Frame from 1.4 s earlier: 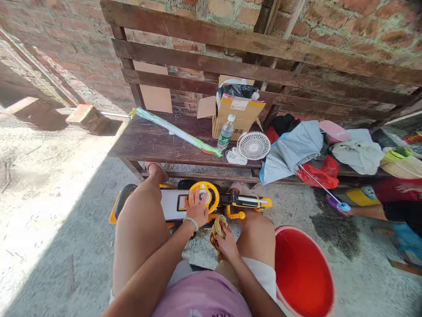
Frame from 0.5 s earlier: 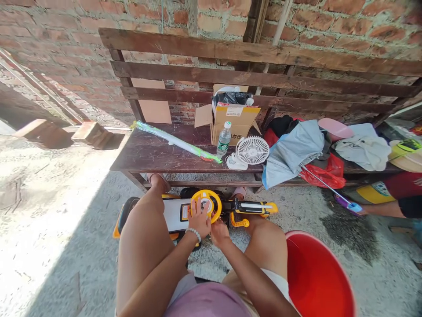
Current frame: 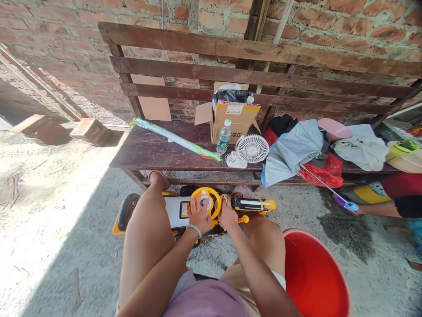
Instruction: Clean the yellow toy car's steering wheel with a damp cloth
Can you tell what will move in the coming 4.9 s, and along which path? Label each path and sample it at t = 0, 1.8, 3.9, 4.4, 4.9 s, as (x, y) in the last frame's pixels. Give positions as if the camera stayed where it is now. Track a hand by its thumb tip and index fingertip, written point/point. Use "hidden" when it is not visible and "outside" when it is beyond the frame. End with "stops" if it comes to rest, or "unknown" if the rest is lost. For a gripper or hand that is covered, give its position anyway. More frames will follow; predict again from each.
yellowish-brown cleaning cloth: (227, 203) (219, 227) hidden hidden hidden
right hand: (220, 215)/(221, 198) (219, 225)/(224, 212) unknown

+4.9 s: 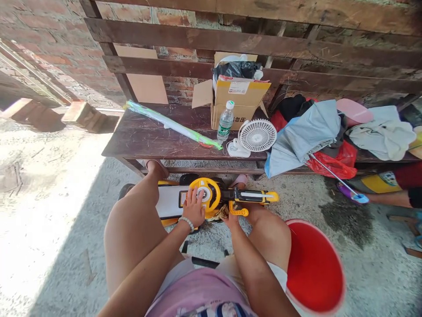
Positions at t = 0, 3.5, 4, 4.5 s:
left hand: (202, 207)/(202, 192) (185, 169)/(191, 161) (188, 169)/(193, 161) (189, 173)/(194, 164)

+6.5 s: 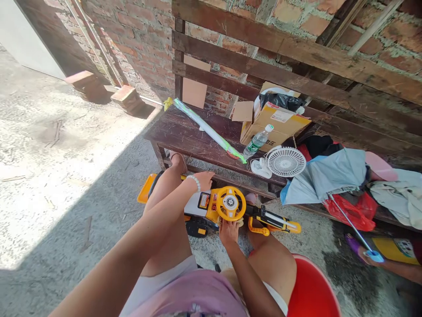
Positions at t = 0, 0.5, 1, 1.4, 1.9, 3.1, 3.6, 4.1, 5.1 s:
yellowish-brown cleaning cloth: (230, 225) (216, 218) (219, 227) (235, 236) (238, 240) (212, 192) (217, 188) (222, 183) (257, 209)
right hand: (224, 225)/(223, 215) (210, 222)/(207, 215) (223, 232)/(216, 224) (238, 240)/(235, 229) (239, 242)/(239, 231) (212, 197)/(212, 195) unknown

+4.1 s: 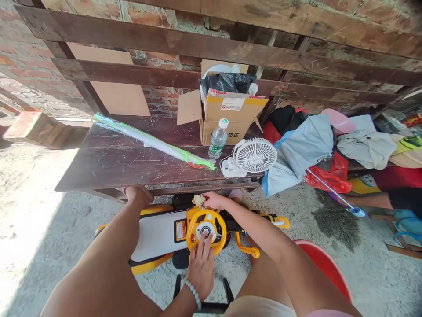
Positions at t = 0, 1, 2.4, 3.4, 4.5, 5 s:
yellowish-brown cleaning cloth: (199, 201) (245, 217) (286, 212) (277, 216) (257, 221) (245, 227)
left hand: (212, 260)/(213, 246) (211, 250)/(215, 225) (211, 239)/(208, 214) (210, 237)/(209, 216) stops
right hand: (208, 206)/(205, 204) (250, 221)/(247, 216) (279, 220)/(281, 208) (269, 222)/(269, 209) (261, 229)/(263, 212) (249, 235)/(252, 216)

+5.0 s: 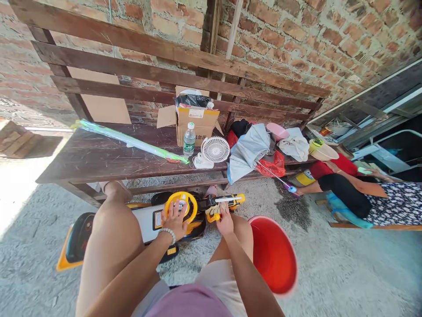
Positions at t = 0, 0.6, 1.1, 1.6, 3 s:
yellowish-brown cleaning cloth: (214, 211) (218, 210) (228, 209) hidden (197, 230)
right hand: (217, 216)/(220, 202) (226, 197)/(226, 203) (236, 198)/(231, 201) unknown

